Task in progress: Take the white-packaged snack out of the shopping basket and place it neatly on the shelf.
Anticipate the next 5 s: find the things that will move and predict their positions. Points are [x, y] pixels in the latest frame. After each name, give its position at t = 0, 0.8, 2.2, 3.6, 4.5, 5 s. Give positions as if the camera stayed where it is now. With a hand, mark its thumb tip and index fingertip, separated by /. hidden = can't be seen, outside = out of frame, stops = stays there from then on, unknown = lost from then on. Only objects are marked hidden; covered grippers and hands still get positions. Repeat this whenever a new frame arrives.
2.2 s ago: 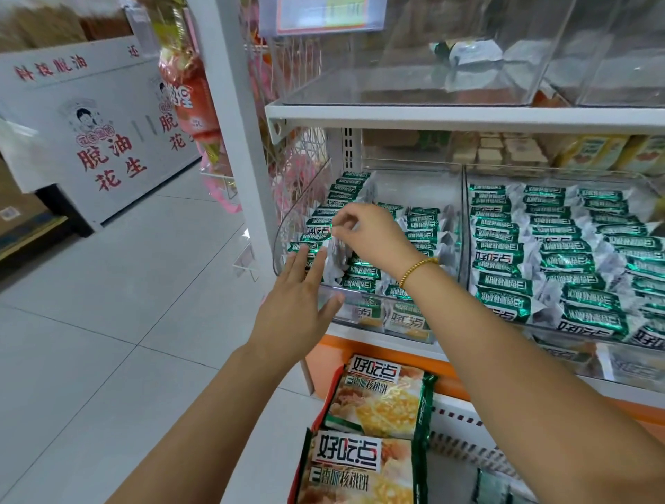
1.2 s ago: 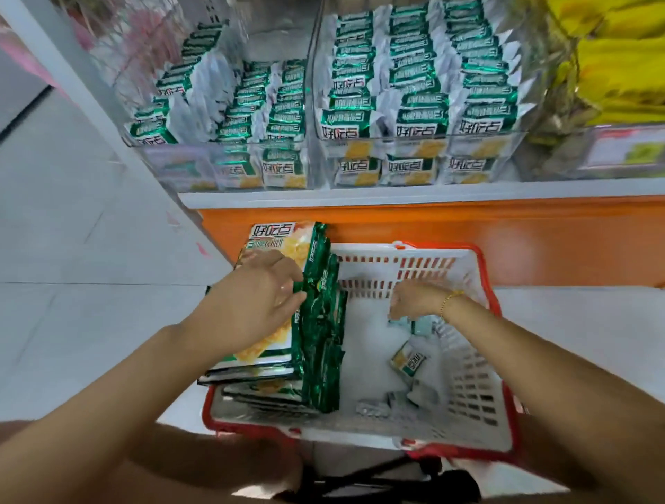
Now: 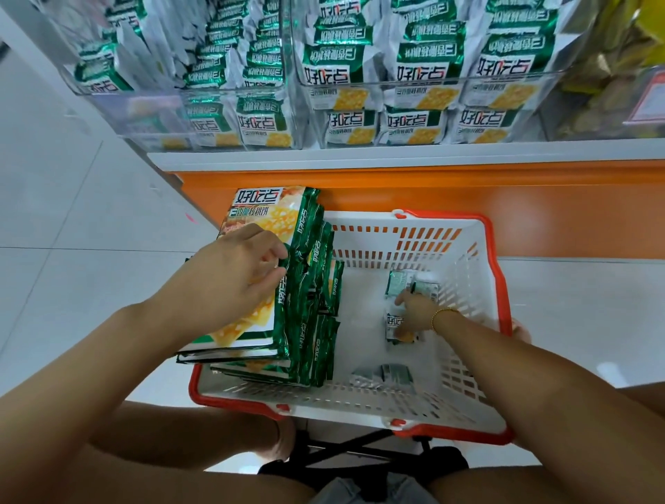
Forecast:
first bunch of small white snack packets: [399, 328] [366, 246] [199, 95] outside stops
second bunch of small white snack packets: [383, 376] [383, 376] [383, 376] [383, 376] [383, 376] [365, 380]
left hand: [284, 266]/[286, 257] [283, 236]/[281, 226] [172, 54]/[218, 98] [131, 71]/[124, 33] [289, 298]/[291, 260] [290, 291]/[293, 262]
right hand: [395, 333]/[398, 304] [359, 266]/[359, 243] [182, 99]/[204, 30] outside [386, 331]/[388, 319] [349, 386]/[365, 371]

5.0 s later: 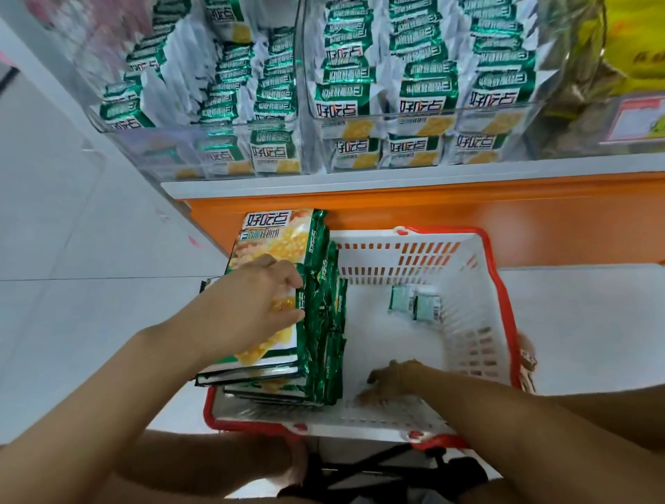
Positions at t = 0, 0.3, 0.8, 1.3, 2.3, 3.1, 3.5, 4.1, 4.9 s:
second bunch of small white snack packets: [376, 396] [375, 385] [372, 363] [364, 269] [169, 56] [219, 31] stops
pair of small white snack packets: [416, 303] [416, 303] [416, 303] [416, 303] [416, 303] [416, 303] [416, 303] [403, 298] [393, 309]
left hand: [308, 308]/[307, 280] [308, 306]/[306, 280] [323, 288]/[321, 261] [348, 272]/[313, 277] [189, 94]/[197, 73] [185, 114]/[193, 94] [240, 150]/[228, 167] [290, 261]/[288, 241] [294, 264]/[294, 248]

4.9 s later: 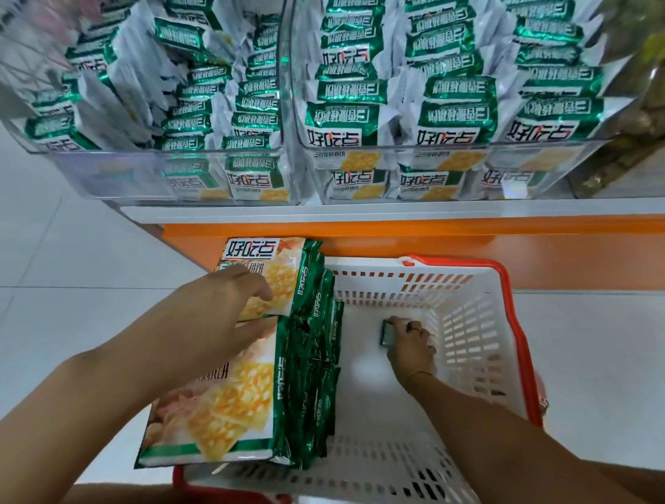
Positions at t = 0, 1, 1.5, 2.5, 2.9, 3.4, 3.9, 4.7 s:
pair of small white snack packets: [393, 334] [338, 283] [263, 185] [166, 41] [180, 30] [185, 49] [175, 53] [175, 53]
first stack of large green biscuit packs: [218, 400] [218, 400] [218, 400] [218, 400] [218, 400] [218, 400] [218, 400] [228, 414]
left hand: [279, 318]/[279, 294] [324, 263]/[296, 236] [183, 187]/[196, 199] [71, 90]/[44, 47] [81, 115]/[72, 83] [80, 113]/[59, 73] [71, 244]/[72, 236] [206, 411]/[204, 418]
right hand: [395, 350]/[393, 319] [338, 327]/[296, 277] [262, 222]/[243, 210] [131, 52]/[162, 56] [156, 35]/outside [206, 67]/outside [112, 47]/outside [260, 432]/[287, 376]

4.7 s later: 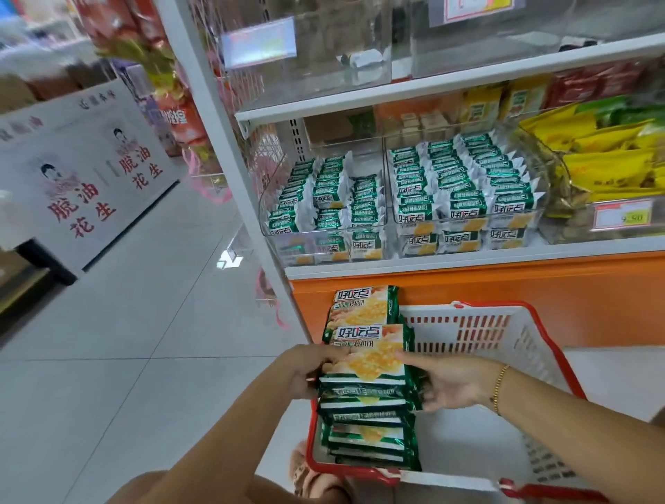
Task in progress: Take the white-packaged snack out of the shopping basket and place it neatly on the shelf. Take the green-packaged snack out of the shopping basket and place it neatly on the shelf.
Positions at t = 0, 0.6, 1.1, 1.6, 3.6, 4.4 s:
single small white snack packet: [361, 59] [361, 59] [361, 59] [361, 59] [333, 17] [332, 201]
first stack of large green biscuit packs: [366, 358] [382, 179] outside outside [293, 39] [293, 39]
left hand: [353, 358]/[351, 364] [352, 199]/[339, 183] [247, 15]/[241, 9] [244, 29]/[251, 18] [245, 30]/[236, 5] [305, 231]/[297, 214]
right hand: [389, 360]/[389, 363] [412, 184]/[388, 192] outside outside/[295, 5] [321, 39]/[331, 24] [332, 209]/[332, 189]

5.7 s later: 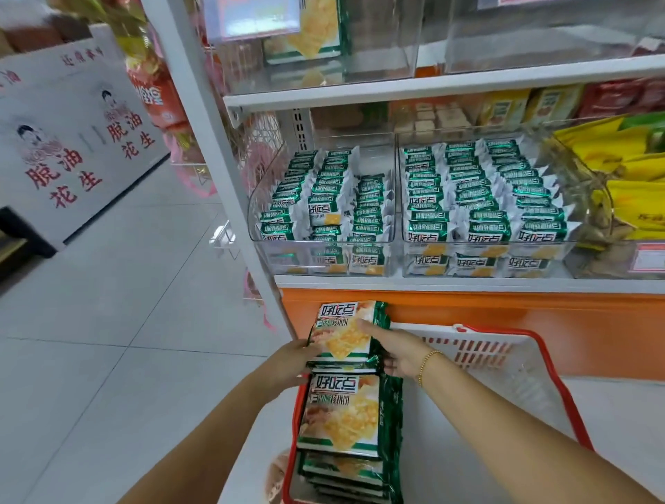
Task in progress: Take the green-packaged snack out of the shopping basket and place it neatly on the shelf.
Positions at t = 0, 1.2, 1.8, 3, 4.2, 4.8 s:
second stack of large green biscuit packs: [348, 333] outside outside [292, 20] stops
third stack of large green biscuit packs: [343, 414] [343, 414] [343, 414] [343, 414] [345, 416] [450, 208]
left hand: [327, 347]/[327, 349] outside outside [297, 156]/[267, 191] [333, 426]/[321, 435] [350, 228]/[364, 229]
right hand: [352, 323]/[366, 341] outside outside [318, 10]/[362, 25] [341, 399]/[358, 401] [454, 197]/[398, 205]

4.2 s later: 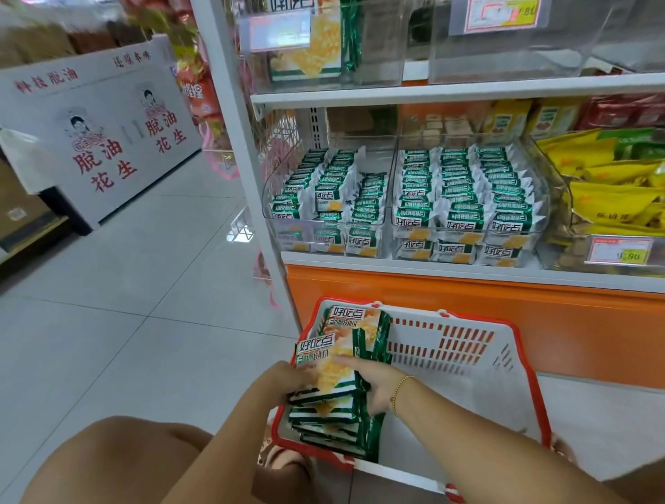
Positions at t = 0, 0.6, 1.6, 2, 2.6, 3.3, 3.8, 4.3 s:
third stack of large green biscuit packs: [329, 366] [361, 174] outside [302, 17] [298, 26] [299, 45] stops
fourth stack of large green biscuit packs: [355, 323] [355, 323] [355, 323] [355, 323] [355, 323] [351, 332] [346, 327] [359, 290]
left hand: [319, 378]/[309, 386] [332, 187]/[345, 193] [274, 26]/[257, 10] [292, 14]/[267, 23] [280, 30]/[268, 20] [309, 328]/[285, 315] [317, 340]/[301, 342] [330, 281]/[334, 306]
right hand: [327, 352]/[344, 364] [395, 160]/[370, 175] outside [305, 11]/[335, 13] outside [361, 329]/[382, 337] [347, 314]/[356, 327] [373, 287]/[368, 293]

